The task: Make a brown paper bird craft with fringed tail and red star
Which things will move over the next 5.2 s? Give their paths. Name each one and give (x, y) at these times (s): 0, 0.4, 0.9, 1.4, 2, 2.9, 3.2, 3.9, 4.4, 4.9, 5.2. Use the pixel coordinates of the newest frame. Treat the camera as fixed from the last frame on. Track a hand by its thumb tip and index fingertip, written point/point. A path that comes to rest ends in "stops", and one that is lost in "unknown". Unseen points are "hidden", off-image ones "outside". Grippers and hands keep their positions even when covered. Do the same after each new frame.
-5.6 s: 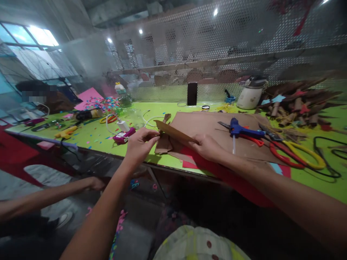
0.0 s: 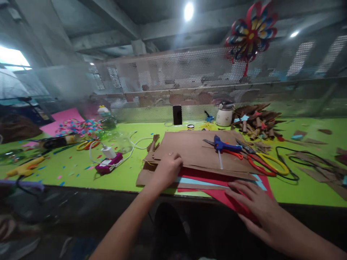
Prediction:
stack of brown paper sheets: (195, 152) (195, 151) (196, 149) (195, 150) (192, 145) (187, 138) stops
small red paper square: (188, 163) (188, 163) (188, 163) (188, 163) (188, 163) (178, 169) (181, 160) (201, 142) stops
red paper sheet: (203, 178) (203, 178) (203, 178) (203, 178) (202, 160) (197, 169) (214, 166) stops
left hand: (180, 164)/(182, 167) (189, 170)/(191, 173) (191, 165)/(192, 169) (180, 162)/(183, 164) (178, 159)/(177, 160) (172, 171)/(174, 169) (176, 160)/(176, 161) (200, 134)/(203, 141) (204, 142)/(210, 151) (206, 141)/(211, 147) (207, 143)/(209, 145)
right hand: (244, 214)/(226, 193) (246, 208)/(230, 192) (252, 198)/(241, 193) (222, 184)/(224, 186) (220, 163)/(219, 167) (218, 173)/(219, 179) (213, 181)/(216, 187) (207, 144)/(205, 145) (204, 148)/(200, 147) (206, 147)/(202, 148) (207, 142)/(205, 148)

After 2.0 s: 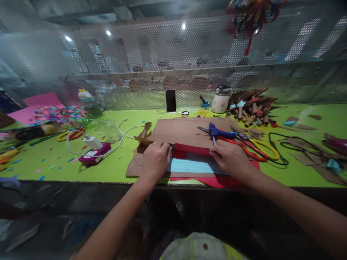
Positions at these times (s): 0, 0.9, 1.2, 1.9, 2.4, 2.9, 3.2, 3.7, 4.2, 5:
stack of brown paper sheets: (184, 134) (183, 118) stops
small red paper square: (178, 155) (169, 160) (171, 151) (194, 130) (194, 131) (196, 131) stops
red paper sheet: (195, 150) (189, 159) (207, 156) stops
left hand: (170, 149)/(169, 149) (162, 162)/(165, 160) (167, 151)/(166, 152) (194, 121)/(196, 129) (197, 130)/(204, 140) (199, 129)/(205, 135) (200, 131)/(203, 133) (201, 130)/(203, 130) (201, 131)/(199, 134) (199, 132)/(199, 137)
right hand: (213, 151)/(212, 155) (211, 162)/(211, 168) (206, 171)/(208, 176) (201, 132)/(199, 134) (197, 136)/(193, 136) (199, 135)/(195, 137) (201, 130)/(198, 137) (200, 132)/(197, 137) (199, 133)/(198, 134) (202, 132)/(203, 136)

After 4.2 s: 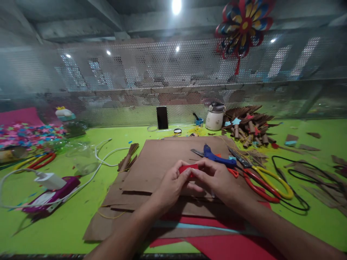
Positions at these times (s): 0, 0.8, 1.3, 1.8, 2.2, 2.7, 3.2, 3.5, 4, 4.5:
small red paper square: (188, 169) (190, 167) (191, 166) (193, 166) (189, 163) (194, 173) (194, 172) (194, 173) (193, 173) (194, 170)
left hand: (196, 169)/(194, 171) (194, 169)/(193, 173) (195, 169)/(194, 174) (196, 171)/(194, 177) (192, 167)/(190, 171) (193, 177)/(196, 180) (198, 176)/(198, 181) (200, 177)/(200, 182) (199, 176)/(198, 180) (200, 174)/(195, 179)
right hand: (193, 170)/(193, 170) (198, 167)/(199, 172) (194, 169)/(198, 178) (194, 170)/(197, 176) (200, 162)/(204, 168) (206, 181)/(197, 178) (203, 179)/(197, 179) (200, 173)/(200, 176) (196, 171)/(199, 173) (196, 171)/(199, 171)

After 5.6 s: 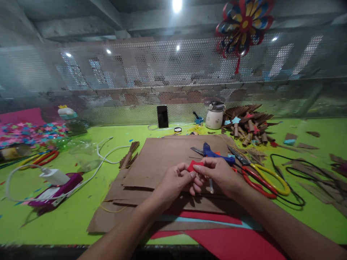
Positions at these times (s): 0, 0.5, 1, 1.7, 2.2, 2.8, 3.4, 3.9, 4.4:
left hand: (199, 172)/(197, 176) (196, 169)/(197, 176) (196, 167)/(195, 176) (196, 167)/(192, 173) (195, 166)/(192, 174) (195, 174)/(194, 179) (199, 172)/(199, 180) stops
right hand: (194, 168)/(198, 174) (195, 165)/(200, 173) (195, 165)/(197, 172) (197, 159)/(198, 175) (196, 162)/(199, 176) (204, 177)/(200, 177) (199, 171)/(203, 169) (198, 169)/(201, 168) (197, 168)/(198, 160)

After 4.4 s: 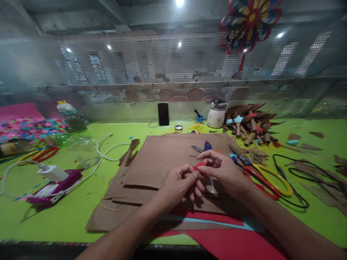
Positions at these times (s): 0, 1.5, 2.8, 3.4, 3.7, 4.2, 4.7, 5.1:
left hand: (201, 172)/(198, 179) (199, 170)/(198, 179) (199, 171)/(195, 180) (196, 171)/(193, 176) (195, 169)/(193, 174) (195, 168)/(194, 173) (193, 166)/(191, 172) (195, 169)/(193, 172)
right hand: (197, 168)/(198, 159) (197, 167)/(200, 173) (198, 165)/(200, 174) (197, 171)/(196, 176) (197, 171)/(194, 170) (195, 169)/(193, 169) (196, 170)/(191, 170) (198, 171)/(194, 170)

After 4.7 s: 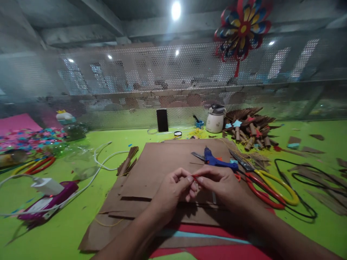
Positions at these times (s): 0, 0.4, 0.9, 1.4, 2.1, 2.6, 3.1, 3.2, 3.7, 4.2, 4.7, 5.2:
small red paper square: (195, 178) (196, 179) (195, 182) (197, 185) (197, 179) (199, 179) (199, 181) (201, 185) (199, 181) (198, 177) (199, 173) (199, 169)
left hand: (195, 175)/(193, 181) (197, 178)/(194, 182) (195, 180)/(196, 185) (197, 178)/(197, 191) (196, 177)/(197, 191) (197, 180)/(196, 192) (201, 185)/(199, 196) (204, 191)/(201, 201) (200, 189)/(197, 197) (201, 179)/(199, 187) (201, 177)/(199, 187) (202, 174)/(199, 180)
right hand: (197, 179)/(192, 180) (200, 181)/(195, 180) (203, 185)/(197, 187) (202, 184)/(195, 182) (199, 174)/(198, 183) (200, 175)/(198, 184) (199, 183)/(202, 188) (199, 187)/(203, 191) (198, 190)/(197, 193) (199, 178)/(201, 181) (197, 176)/(201, 182) (198, 170)/(203, 177)

